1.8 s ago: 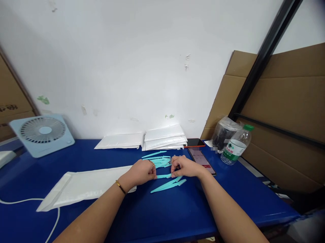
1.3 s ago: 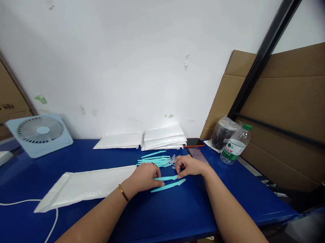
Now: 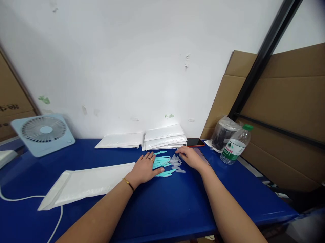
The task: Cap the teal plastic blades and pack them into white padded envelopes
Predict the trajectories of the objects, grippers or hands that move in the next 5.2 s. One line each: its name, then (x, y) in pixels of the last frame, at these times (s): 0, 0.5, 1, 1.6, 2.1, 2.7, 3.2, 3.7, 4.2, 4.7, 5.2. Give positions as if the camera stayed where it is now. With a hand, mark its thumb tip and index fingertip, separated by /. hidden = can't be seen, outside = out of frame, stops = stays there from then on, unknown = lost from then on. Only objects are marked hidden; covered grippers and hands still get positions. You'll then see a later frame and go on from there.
bunch of teal plastic blades: (159, 165) (158, 176) stops
teal plastic blade: (157, 153) (157, 157) (157, 161) (158, 159) (158, 156) (158, 156) hidden hidden hidden hidden hidden
teal plastic blade: hidden hidden hidden hidden hidden hidden hidden hidden hidden (160, 164) (160, 155)
clear plastic cap: hidden hidden hidden hidden hidden (172, 145) (172, 148) (173, 150) (174, 153) (176, 150) (172, 151)
left hand: (164, 170)/(157, 156) (156, 167)/(156, 168) (150, 162)/(149, 164) (151, 159)/(151, 160) (155, 168)/(153, 170) (152, 153)/(154, 158) (154, 157)/(155, 155) (154, 157)/(155, 155) (150, 158)/(152, 154) (155, 165)/(152, 167) (155, 159)/(152, 162)
right hand: (181, 154)/(175, 154) (178, 156)/(176, 158) (176, 156)/(174, 157) (172, 155)/(169, 156) (175, 159)/(171, 158) (178, 146)/(176, 146) (175, 147)/(175, 149) (176, 149)/(175, 148) (173, 156)/(172, 156) (175, 152)/(174, 150) (173, 150)/(173, 150)

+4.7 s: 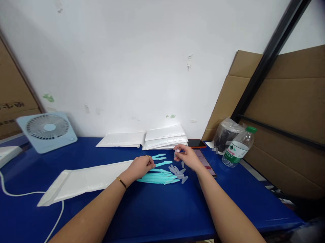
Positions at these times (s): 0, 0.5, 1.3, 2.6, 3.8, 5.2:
teal plastic blade: (160, 164) (161, 156) (157, 155) hidden hidden hidden
left hand: (155, 165)/(152, 167) (155, 159)/(152, 162) (152, 162)/(151, 163) (154, 168)/(153, 170) (152, 158)/(153, 155) (156, 174)/(156, 170)
right hand: (175, 153)/(175, 150) (174, 151)/(174, 151) (177, 160)/(180, 161) (183, 159)/(184, 159) (172, 160)/(172, 158) (177, 166)/(177, 166)

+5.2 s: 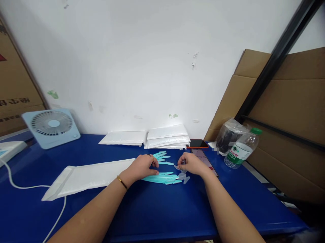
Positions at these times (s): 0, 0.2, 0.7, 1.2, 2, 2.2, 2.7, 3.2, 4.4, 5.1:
teal plastic blade: (162, 173) (162, 172) (163, 169) (163, 162) hidden hidden hidden hidden hidden hidden
left hand: (158, 173)/(158, 168) (155, 170)/(155, 172) (151, 168)/(152, 171) (158, 169)/(158, 168) (155, 168)/(153, 172) (157, 173)/(157, 172) (153, 169)/(156, 171) (154, 169)/(156, 171) (153, 163)/(154, 166) (152, 164)/(153, 165)
right hand: (179, 166)/(179, 166) (178, 169)/(178, 169) (178, 169)/(175, 170) (184, 166)/(181, 166) (182, 168)/(181, 168) (181, 168)/(181, 168) (179, 168)/(178, 168) (174, 167)/(170, 169) (187, 163)/(183, 162) (176, 165)/(174, 165)

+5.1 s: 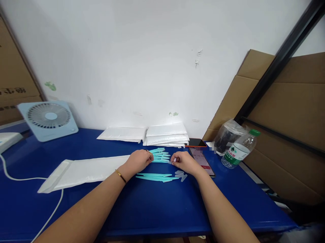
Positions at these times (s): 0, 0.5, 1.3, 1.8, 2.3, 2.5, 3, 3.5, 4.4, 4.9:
bunch of teal plastic blades: (159, 155) (159, 155) (159, 155) (159, 155) (159, 155) (159, 155) (159, 155) (159, 155) (160, 158) (167, 162)
teal plastic blade: hidden hidden hidden (160, 176) (163, 175) (164, 174) (163, 170) (162, 167) hidden hidden
teal plastic blade: hidden hidden (154, 181) (154, 181) (154, 181) (154, 181) (154, 181) (155, 182) (163, 165) hidden
clear plastic cap: hidden hidden hidden (178, 175) (177, 169) (180, 169) (175, 169) (172, 169) hidden hidden
clear plastic cap: hidden hidden (184, 178) (184, 178) (184, 178) (184, 178) (184, 178) (183, 178) (171, 165) hidden
left hand: (150, 160)/(151, 162) (154, 162)/(156, 160) (155, 166)/(155, 167) (156, 174)/(156, 171) (155, 171)/(154, 174) (155, 173)/(156, 173) (151, 169)/(152, 173) (156, 180)/(156, 174) (160, 171)/(159, 155) (161, 169)/(164, 158)
right hand: (174, 163)/(172, 163) (175, 163)/(173, 163) (173, 165)/(171, 166) (180, 173)/(179, 172) (181, 171)/(180, 169) (184, 171)/(183, 169) (178, 172)/(178, 172) (187, 180)/(184, 174) (172, 171)/(171, 166) (169, 172)/(167, 152)

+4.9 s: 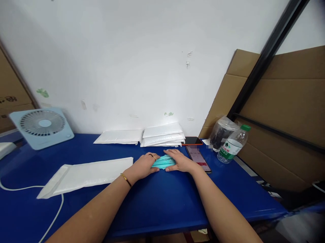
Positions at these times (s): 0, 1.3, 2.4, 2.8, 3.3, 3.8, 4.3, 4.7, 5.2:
white padded envelope: (87, 175) (87, 175) (89, 180) (133, 191) (141, 185) (146, 179) (152, 169) (150, 236) (146, 226)
bunch of teal plastic blades: (163, 162) (172, 226) outside (205, 224) (184, 193) (184, 174) hidden hidden hidden
left hand: (159, 169)/(161, 158) (172, 193)/(171, 193) (141, 192)/(135, 168) (131, 214)/(127, 192) (142, 199)/(146, 176) unknown
right hand: (167, 172)/(164, 152) (174, 234)/(179, 232) (188, 229)/(195, 225) (189, 214)/(199, 213) (195, 186)/(192, 181) (173, 152)/(169, 151) (178, 164)/(174, 158) outside outside

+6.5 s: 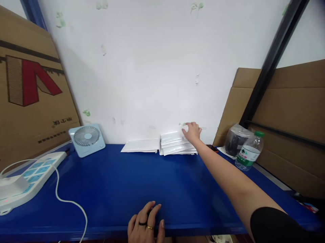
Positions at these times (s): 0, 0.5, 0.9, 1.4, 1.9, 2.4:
white padded envelope: (141, 144) (139, 140) (152, 171) (168, 152) (166, 150) (139, 156)
bunch of teal plastic blades: hidden hidden hidden hidden (188, 174) (182, 170)
left hand: (158, 218)/(158, 205) (150, 205)/(148, 193) (152, 180)/(157, 166) (179, 147)/(173, 140) (173, 144)/(167, 139) (147, 151)/(142, 145)
right hand: (182, 131)/(184, 127) (152, 140)/(150, 139) (178, 148)/(173, 146) (187, 167)/(182, 164) (187, 161)/(186, 167) (193, 159)/(195, 168)

